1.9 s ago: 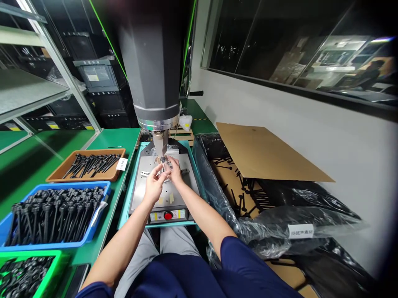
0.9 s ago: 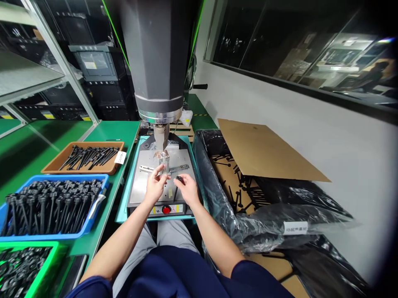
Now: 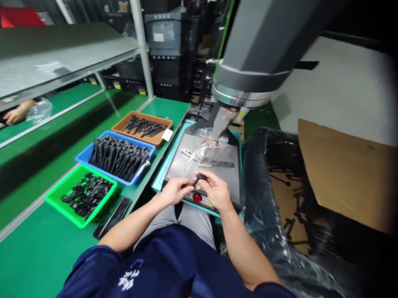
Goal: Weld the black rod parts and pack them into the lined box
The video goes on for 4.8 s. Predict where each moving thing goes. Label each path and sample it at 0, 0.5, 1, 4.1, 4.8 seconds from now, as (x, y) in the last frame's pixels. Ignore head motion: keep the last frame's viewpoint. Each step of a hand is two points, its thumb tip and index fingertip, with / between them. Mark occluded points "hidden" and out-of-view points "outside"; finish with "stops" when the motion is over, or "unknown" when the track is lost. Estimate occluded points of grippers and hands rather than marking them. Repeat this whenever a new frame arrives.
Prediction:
black plastic rod with round head: (198, 179) (129, 160) (81, 146) hidden hidden
black plastic rod with round head: hidden hidden hidden outside (187, 201)
small black plastic cap: hidden hidden hidden (131, 176) (184, 191)
left hand: (195, 187)/(194, 191) (119, 161)/(119, 160) (83, 152)/(82, 150) (135, 178)/(133, 174) (181, 192)/(181, 186)
right hand: (198, 180)/(197, 171) (190, 183)/(192, 172) (193, 187)/(194, 179) outside (183, 203)/(184, 208)

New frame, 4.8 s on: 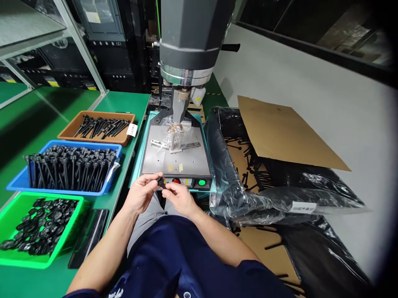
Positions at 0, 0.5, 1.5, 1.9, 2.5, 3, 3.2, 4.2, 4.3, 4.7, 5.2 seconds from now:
black plastic rod with round head: (165, 189) (169, 189) (200, 167) (185, 161) (188, 135) (183, 128) (183, 129) stops
left hand: (157, 182)/(156, 177) (160, 180)/(160, 176) (181, 155)/(179, 146) (175, 145)/(171, 139) (174, 139)/(166, 133) (173, 136)/(166, 130) (173, 137)/(167, 131) (182, 140)/(178, 134) (183, 140)/(178, 135) (185, 142)/(181, 135) (186, 151)/(186, 145)
right hand: (162, 191)/(164, 196) (165, 187)/(166, 197) (196, 157)/(195, 158) (181, 154)/(180, 152) (180, 135)/(180, 129) (175, 127)/(176, 122) (177, 126)/(176, 123) (191, 123)/(194, 121) (191, 124)/(194, 122) (192, 124)/(194, 123) (195, 124)/(195, 125)

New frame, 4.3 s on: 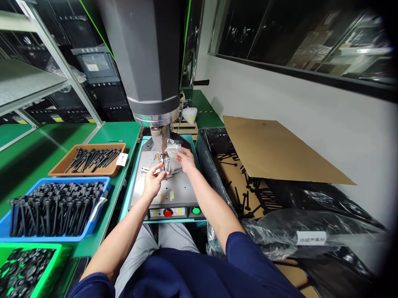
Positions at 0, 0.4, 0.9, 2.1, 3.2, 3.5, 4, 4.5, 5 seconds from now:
black plastic rod with round head: (166, 162) (166, 162) (166, 162) (166, 162) (166, 162) (166, 162) (165, 159) (165, 163) (169, 199)
left hand: (166, 171)/(163, 165) (168, 173)/(166, 164) (171, 182)/(171, 175) (137, 213)/(129, 203) (168, 176)/(162, 163) (166, 173)/(162, 162) (165, 171)/(162, 159) (162, 172)/(159, 162) (171, 198)/(171, 192)
right hand: (177, 151)/(180, 148) (177, 152)/(180, 150) (181, 151)/(182, 152) (198, 212)/(204, 200) (169, 174)/(168, 171) (171, 163)/(172, 158) (161, 157)/(160, 153) (162, 161)/(164, 158) (168, 199)/(175, 192)

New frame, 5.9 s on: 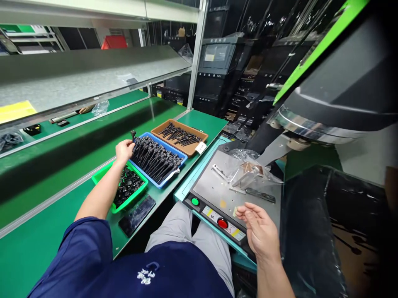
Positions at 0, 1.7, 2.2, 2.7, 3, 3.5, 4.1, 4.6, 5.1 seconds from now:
black plastic rod with round head: hidden hidden hidden outside (220, 219) (234, 220) (274, 242) (278, 236) (274, 189)
small black plastic cap: hidden hidden (191, 193) (217, 202) (218, 209) (227, 212) hidden hidden hidden
left hand: (134, 143)/(134, 142) (128, 182)/(127, 183) (189, 194)/(189, 190) (213, 203)/(213, 199) (213, 209)/(215, 203) (223, 215)/(225, 210) (251, 213)/(252, 198) (259, 192)/(255, 180) (261, 179)/(253, 170)

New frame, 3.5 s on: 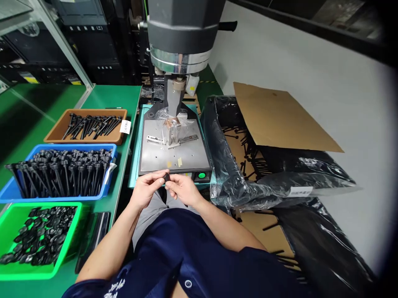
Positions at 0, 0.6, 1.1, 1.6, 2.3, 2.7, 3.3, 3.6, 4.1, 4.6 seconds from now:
black plastic rod with round head: (169, 181) (199, 173) (200, 166) (186, 136) (181, 123) stops
left hand: (164, 181)/(164, 176) (185, 162)/(181, 150) (182, 143)/(177, 135) (175, 133)/(169, 128) (172, 131)/(167, 126) (169, 133)/(165, 128) (172, 141)/(163, 131) (155, 168)/(148, 161) (149, 178)/(139, 168) (170, 164)/(170, 155)
right hand: (165, 182)/(166, 186) (193, 159)/(190, 160) (194, 154)/(192, 155) (176, 132)/(177, 127) (174, 120)/(173, 117) (186, 120)/(182, 120) (192, 124)/(189, 127) (205, 150)/(205, 148) (204, 175)/(212, 165) (205, 174)/(211, 165)

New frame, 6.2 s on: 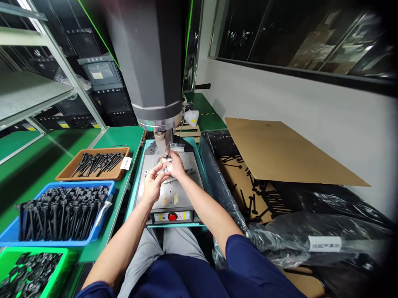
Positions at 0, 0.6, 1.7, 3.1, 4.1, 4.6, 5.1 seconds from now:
black plastic rod with round head: (169, 160) (183, 194) (2, 224) hidden hidden hidden hidden
small black plastic cap: hidden hidden hidden hidden (109, 203) (148, 206) (155, 204)
left hand: (165, 171)/(163, 165) (172, 189)/(171, 185) (18, 224)/(20, 221) (40, 292)/(37, 292) (104, 209)/(106, 201) (145, 214)/(144, 204) (155, 211)/(153, 203)
right hand: (163, 159)/(165, 156) (178, 189)/(185, 185) (149, 211)/(154, 198) unknown

